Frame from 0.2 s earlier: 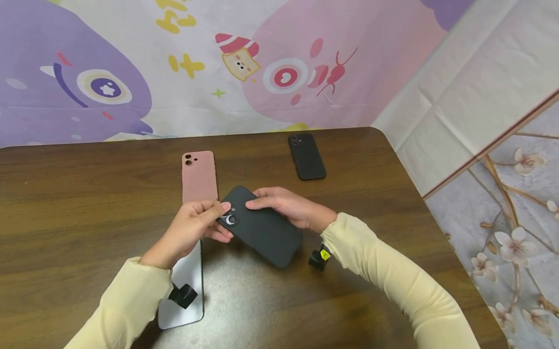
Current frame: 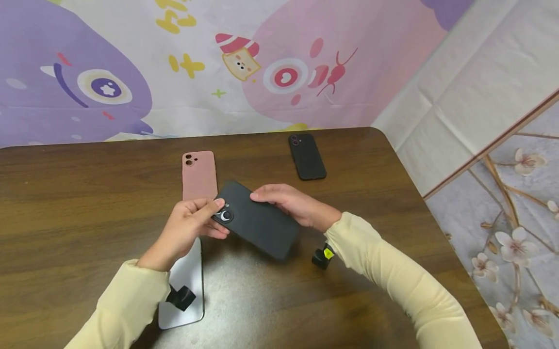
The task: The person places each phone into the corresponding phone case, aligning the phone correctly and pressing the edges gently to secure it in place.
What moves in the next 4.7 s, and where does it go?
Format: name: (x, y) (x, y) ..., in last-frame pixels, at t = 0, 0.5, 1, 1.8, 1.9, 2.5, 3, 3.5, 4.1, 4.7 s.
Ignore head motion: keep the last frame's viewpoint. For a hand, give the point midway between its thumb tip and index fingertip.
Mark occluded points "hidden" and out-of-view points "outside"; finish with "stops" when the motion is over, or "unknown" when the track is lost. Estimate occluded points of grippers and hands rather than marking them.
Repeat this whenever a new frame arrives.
phone in black case: (256, 220) (236, 198) (225, 186) (229, 184) (231, 185) (230, 189) (232, 185) (228, 185) (219, 191) (230, 206)
left hand: (227, 207) (206, 194) (196, 188) (200, 193) (200, 194) (198, 194) (214, 194) (229, 196) (216, 199) (221, 205)
right hand: (251, 199) (266, 203) (259, 212) (267, 202) (267, 202) (261, 205) (265, 202) (259, 206) (256, 210) (255, 193)

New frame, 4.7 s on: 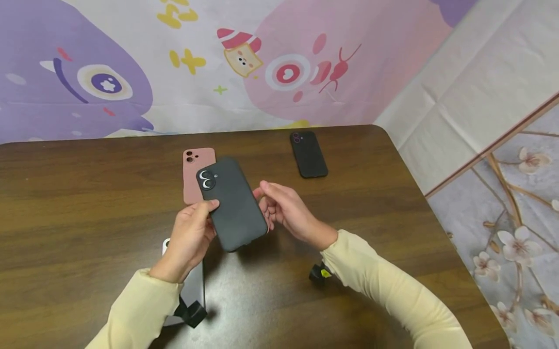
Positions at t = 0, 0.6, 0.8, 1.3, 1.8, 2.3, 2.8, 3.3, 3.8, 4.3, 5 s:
phone in black case: (231, 204) (242, 219) (241, 222) (239, 219) (241, 198) (237, 198) (234, 179) (217, 187) (212, 189) (212, 190) (232, 177)
left hand: (222, 202) (234, 215) (235, 217) (233, 211) (231, 210) (228, 210) (223, 203) (246, 190) (242, 196) (240, 198) (216, 188)
right hand: (256, 191) (263, 185) (262, 187) (264, 185) (276, 178) (276, 185) (275, 183) (258, 192) (255, 198) (254, 196) (272, 185)

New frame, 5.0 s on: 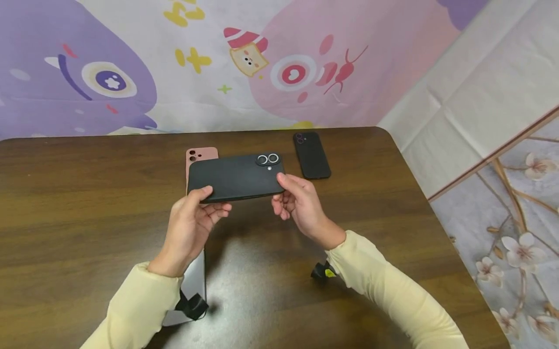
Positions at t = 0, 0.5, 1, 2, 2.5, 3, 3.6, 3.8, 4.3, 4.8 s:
phone in black case: (237, 177) (247, 178) (255, 177) (259, 177) (258, 177) (257, 178) (258, 188) (256, 192) (248, 179) (259, 171)
left hand: (220, 188) (228, 193) (231, 196) (233, 201) (239, 204) (240, 207) (237, 208) (235, 209) (238, 202) (213, 188)
right hand: (276, 187) (257, 200) (257, 200) (250, 203) (254, 191) (254, 193) (261, 193) (260, 195) (256, 190) (267, 179)

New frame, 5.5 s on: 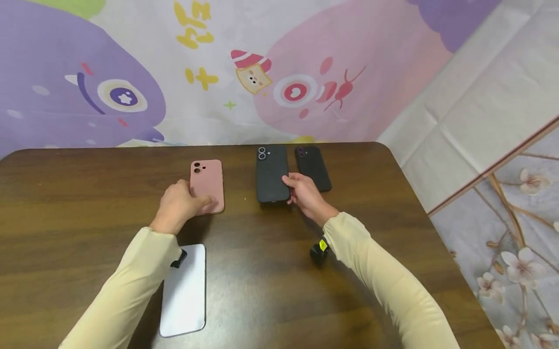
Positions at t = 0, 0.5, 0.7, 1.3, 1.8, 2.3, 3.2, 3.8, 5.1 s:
pink phone case: (207, 186) (207, 187) (207, 186) (209, 186) (207, 187) (197, 188) (152, 200) (149, 204) (141, 205)
left hand: (202, 195) (204, 200) (205, 201) (204, 198) (198, 201) (186, 198) (145, 211) (142, 215) (136, 218)
right hand: (278, 177) (280, 174) (281, 173) (282, 175) (282, 177) (282, 182) (240, 213) (201, 250) (197, 255)

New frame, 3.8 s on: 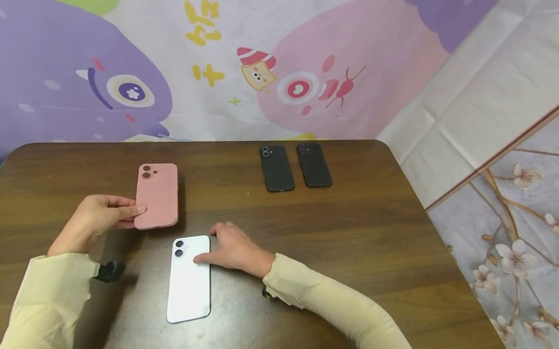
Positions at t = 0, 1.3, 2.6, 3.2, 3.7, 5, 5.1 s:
pink phone case: (156, 196) (149, 196) (156, 198) (176, 203) (191, 207) (205, 210) (205, 210)
white phone: (190, 278) (189, 277) (207, 249) (218, 230) (222, 225) (228, 223) (228, 223)
left hand: (148, 207) (143, 210) (146, 211) (164, 216) (177, 218) (191, 222) (191, 222)
right hand: (206, 242) (202, 247) (213, 225) (231, 202) (234, 196) (236, 191) (236, 191)

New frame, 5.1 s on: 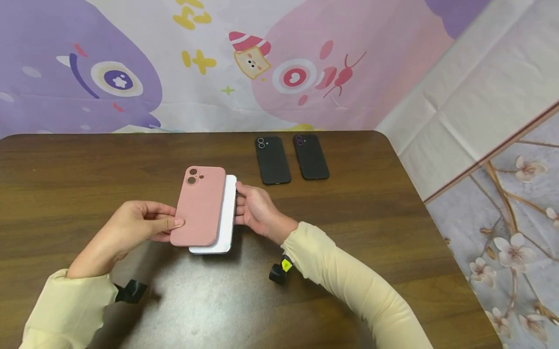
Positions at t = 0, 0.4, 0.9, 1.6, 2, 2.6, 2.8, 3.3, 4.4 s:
pink phone case: (198, 206) (202, 206) (207, 207) (210, 209) (211, 209) (212, 210) (213, 209) (213, 211) (221, 233)
left hand: (184, 217) (188, 218) (192, 220) (196, 222) (198, 222) (198, 223) (199, 222) (201, 221) (199, 207)
right hand: (230, 185) (231, 184) (232, 185) (231, 185) (231, 185) (231, 185) (232, 181) (223, 189) (219, 206)

